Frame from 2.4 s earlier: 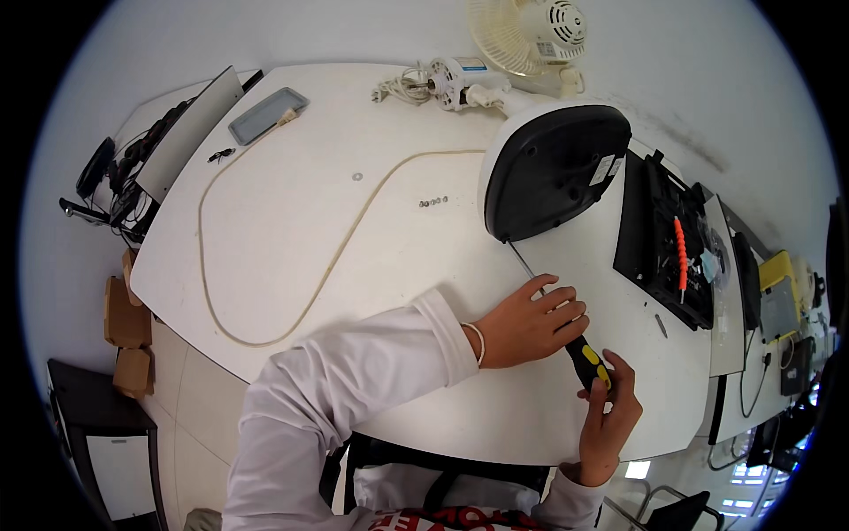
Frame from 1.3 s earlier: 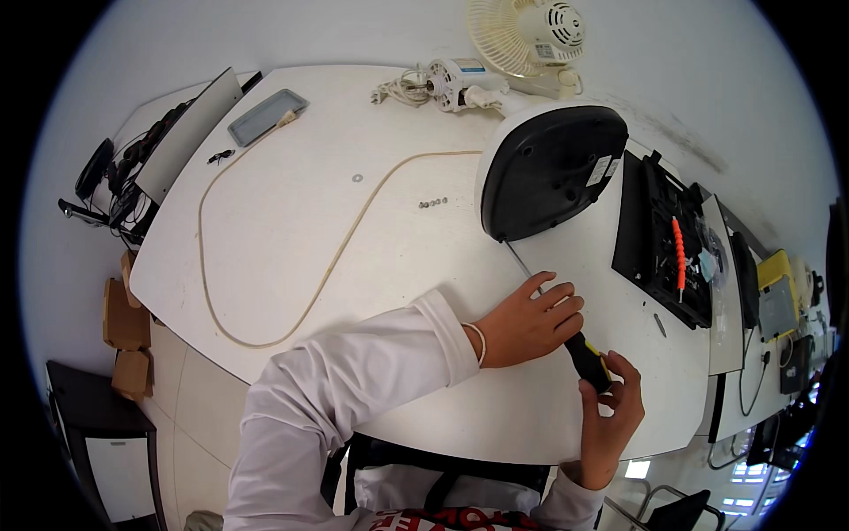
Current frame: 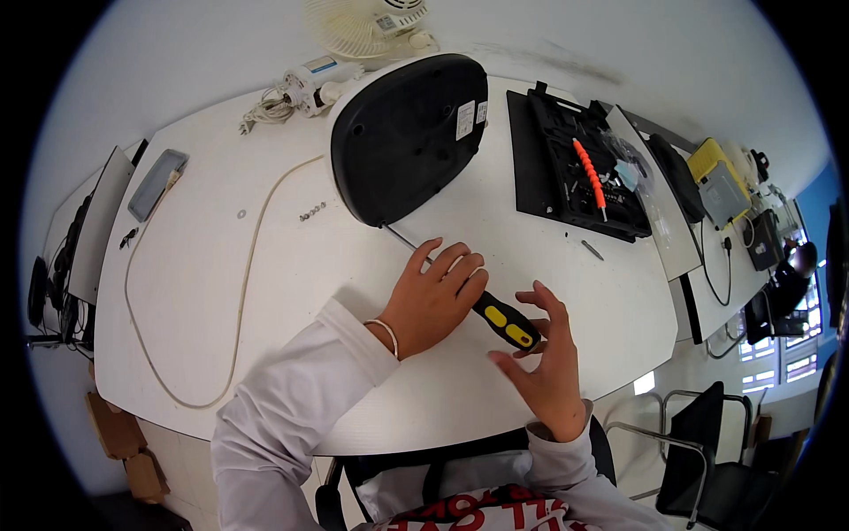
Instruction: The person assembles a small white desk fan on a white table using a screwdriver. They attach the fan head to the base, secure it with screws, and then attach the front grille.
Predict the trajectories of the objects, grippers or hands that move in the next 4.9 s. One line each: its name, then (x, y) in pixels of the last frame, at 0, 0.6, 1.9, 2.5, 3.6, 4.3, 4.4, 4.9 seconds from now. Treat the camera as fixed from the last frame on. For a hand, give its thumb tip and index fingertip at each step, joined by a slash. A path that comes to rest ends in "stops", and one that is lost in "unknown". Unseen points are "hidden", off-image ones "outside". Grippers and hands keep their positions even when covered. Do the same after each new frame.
black and yellow screwdriver: (471, 293) (467, 296) (468, 292) (472, 285) (458, 287) (502, 294) (538, 289) (594, 241)
left hand: (462, 290)/(478, 278) (466, 284)/(478, 270) (464, 285)/(481, 266) (461, 294)/(484, 269) (404, 229)/(368, 175) (374, 177)/(351, 151) (377, 180)/(355, 151) (391, 187)/(366, 159)
right hand: (502, 343)/(532, 294) (497, 340)/(524, 301) (503, 340)/(523, 299) (517, 327)/(537, 299) (519, 326)/(505, 303) (606, 320)/(572, 307) (616, 322)/(593, 305) (624, 306)/(610, 295)

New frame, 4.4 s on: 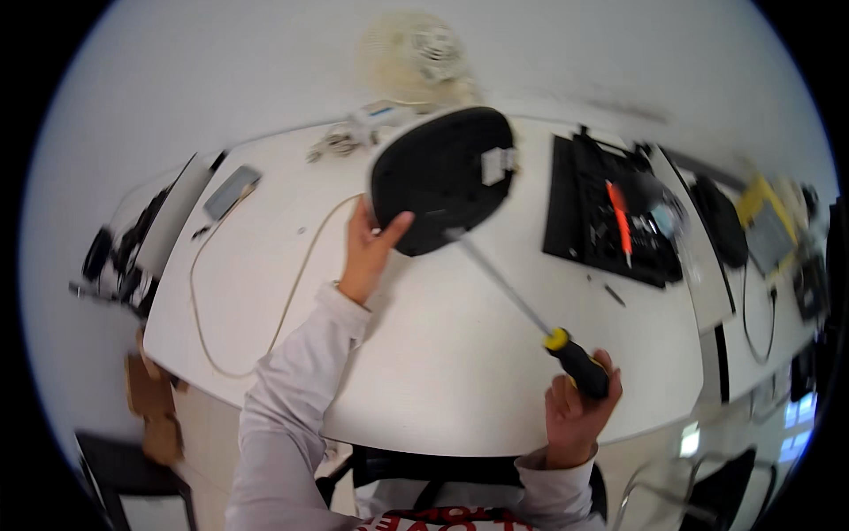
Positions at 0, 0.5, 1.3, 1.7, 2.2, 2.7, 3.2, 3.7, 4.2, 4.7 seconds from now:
black and yellow screwdriver: (541, 327) (606, 286) (618, 278) (617, 290) (599, 295) (580, 293) (593, 298) (686, 310) (678, 335) (687, 353)
white desk fan with black-bottomed base: (432, 170) (435, 171) (436, 170) (462, 165) (455, 173) (447, 184) (448, 184) (462, 191) (471, 192) (486, 187)
left hand: (409, 217)/(395, 191) (421, 224)/(404, 199) (373, 181)/(392, 182) (399, 131)/(411, 143) (402, 132)/(408, 131) (387, 138)/(392, 139) (361, 120)/(367, 115) (366, 101)/(356, 92) (374, 92)/(332, 87) (446, 86)/(384, 70)
right hand: (618, 368)/(592, 348) (633, 354)/(616, 340) (625, 344)/(608, 370) (624, 348)/(606, 375) (616, 355)/(606, 379) (618, 351)/(603, 338) (629, 351)/(618, 331) (702, 387)/(700, 361) (705, 420)/(708, 383) (712, 430)/(716, 402)

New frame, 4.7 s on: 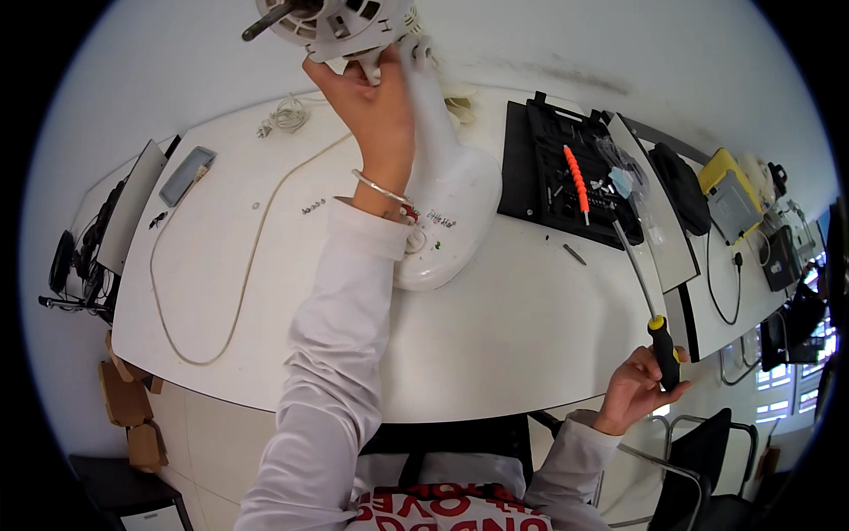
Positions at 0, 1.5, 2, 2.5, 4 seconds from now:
black and yellow screwdriver: (651, 309) (594, 326) (593, 328) (591, 326) (581, 306)
white desk fan with black-bottomed base: (438, 146) (433, 138) (433, 131) (419, 141) (444, 134)
left hand: (398, 49)/(337, 36) (445, 72)/(390, 45) (395, 131)/(365, 84) (387, 288)/(409, 216) (298, 213)/(297, 208)
right hand: (685, 384)/(685, 357) (653, 372)/(641, 354) (651, 371)/(639, 355) (652, 365)/(640, 349) (641, 338)/(627, 321)

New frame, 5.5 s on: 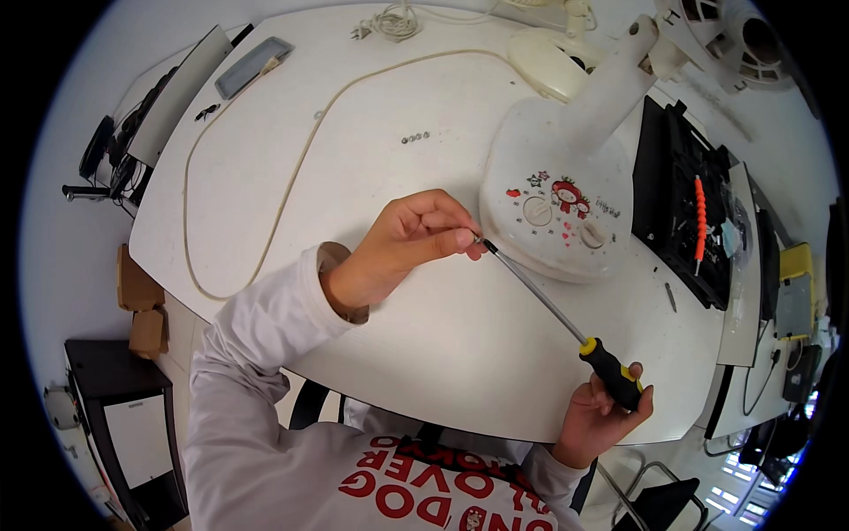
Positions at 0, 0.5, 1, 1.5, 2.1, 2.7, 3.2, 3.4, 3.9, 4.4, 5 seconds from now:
black and yellow screwdriver: (573, 332) (573, 331) (568, 328) (566, 323) (544, 302) (589, 313) (565, 313) (564, 312) (573, 312) (562, 311) (551, 313)
small metal screw: (478, 239) (477, 235) (476, 231) (474, 224) (467, 211) (460, 197) (463, 217) (463, 217) (459, 207) (465, 219) (451, 228)
left hand: (463, 237)/(467, 233) (462, 233)/(467, 227) (460, 232)/(464, 229) (456, 220)/(465, 222) (448, 210)/(457, 215) (440, 201)/(442, 192) (445, 217)/(445, 203) (447, 218)/(445, 204) (445, 213)/(443, 199) (447, 219)/(448, 209) (442, 230)/(456, 224)
right hand: (657, 387)/(637, 370) (657, 385)/(635, 371) (654, 393)/(631, 372) (653, 400)/(630, 367) (606, 386)/(604, 350) (648, 412)/(645, 368) (639, 404)/(637, 360) (638, 404)/(637, 360) (642, 403)/(640, 360) (637, 401)/(636, 360) (628, 404)/(632, 360)

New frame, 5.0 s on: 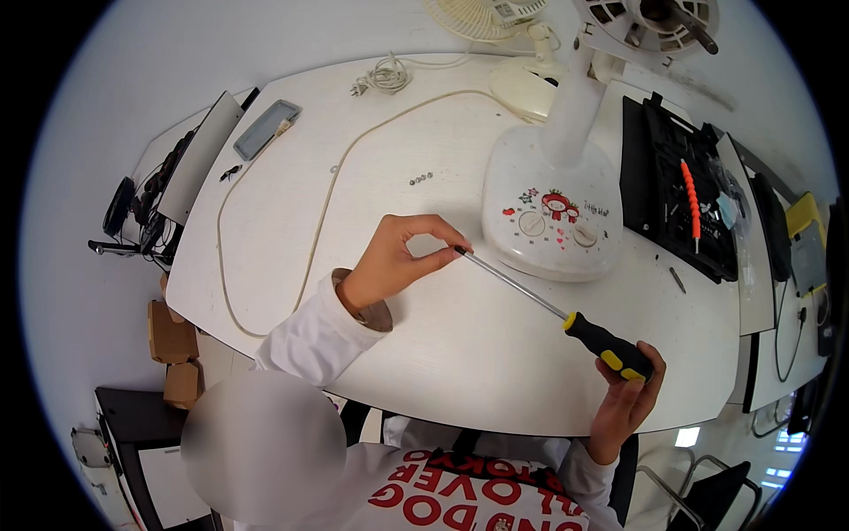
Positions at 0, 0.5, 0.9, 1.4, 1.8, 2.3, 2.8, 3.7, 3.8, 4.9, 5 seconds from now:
black and yellow screwdriver: (558, 312) (563, 312) (557, 313) (546, 310) (541, 310) (542, 311) (629, 312) (701, 168) (700, 167) (688, 158) (689, 158)
small metal screw: (454, 247) (459, 243) (458, 247) hidden hidden hidden hidden (606, 88) (605, 87) (593, 83) (593, 82)
left hand: (451, 253)/(462, 246) (451, 248)/(457, 243) (447, 248)/(456, 242) (447, 248)/(451, 245) (445, 250)/(448, 246) (448, 251)/(451, 247) (457, 253)/(467, 213) (476, 285)/(508, 241) stops
right hand: (644, 382)/(643, 343) (647, 383)/(644, 343) (638, 379)/(636, 345) (611, 365)/(619, 340) (593, 363)/(612, 338) (588, 363)/(608, 335) (676, 373)/(686, 340) (757, 229)/(748, 209) (756, 228)/(747, 208) (747, 217)/(737, 199) (748, 216)/(737, 197)

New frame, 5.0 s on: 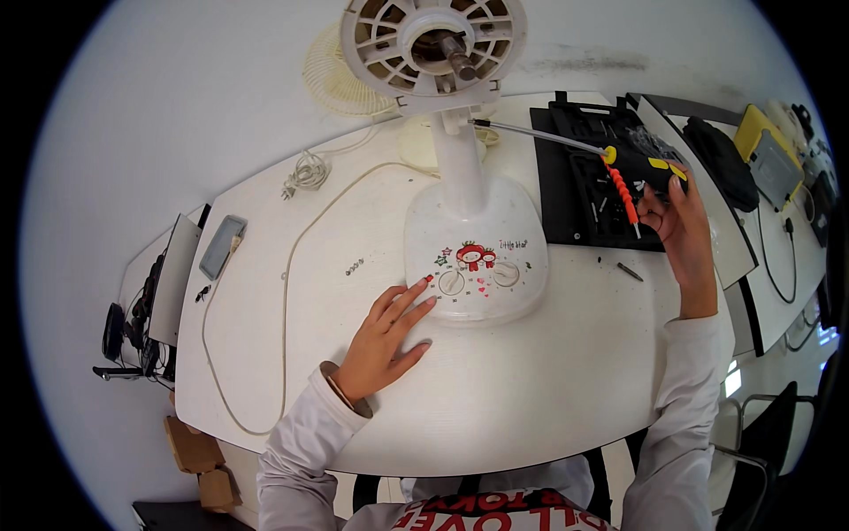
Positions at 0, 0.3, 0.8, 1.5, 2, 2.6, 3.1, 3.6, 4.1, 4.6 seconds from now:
black and yellow screwdriver: (593, 150) (590, 149) (585, 147) (590, 126) (585, 120) (589, 123) (590, 129) stops
small metal screw: (471, 121) (467, 121) (459, 121) (473, 116) (476, 104) (481, 113) (482, 118) (489, 113) (478, 108) (482, 114)
left hand: (424, 344)/(433, 301) (424, 344)/(434, 301) (420, 341)/(432, 301) (446, 332)/(437, 302) (489, 308)/(474, 268) (488, 310)/(475, 267) (487, 314)/(474, 269) stops
right hand: (676, 178)/(660, 163) (675, 176)/(658, 162) (670, 170)/(652, 154) (668, 127)/(651, 123) (664, 116)/(646, 114) (669, 136)/(653, 125) (658, 135)/(643, 127) (671, 129)/(651, 127) (676, 123)/(656, 113) (673, 141)/(654, 119)

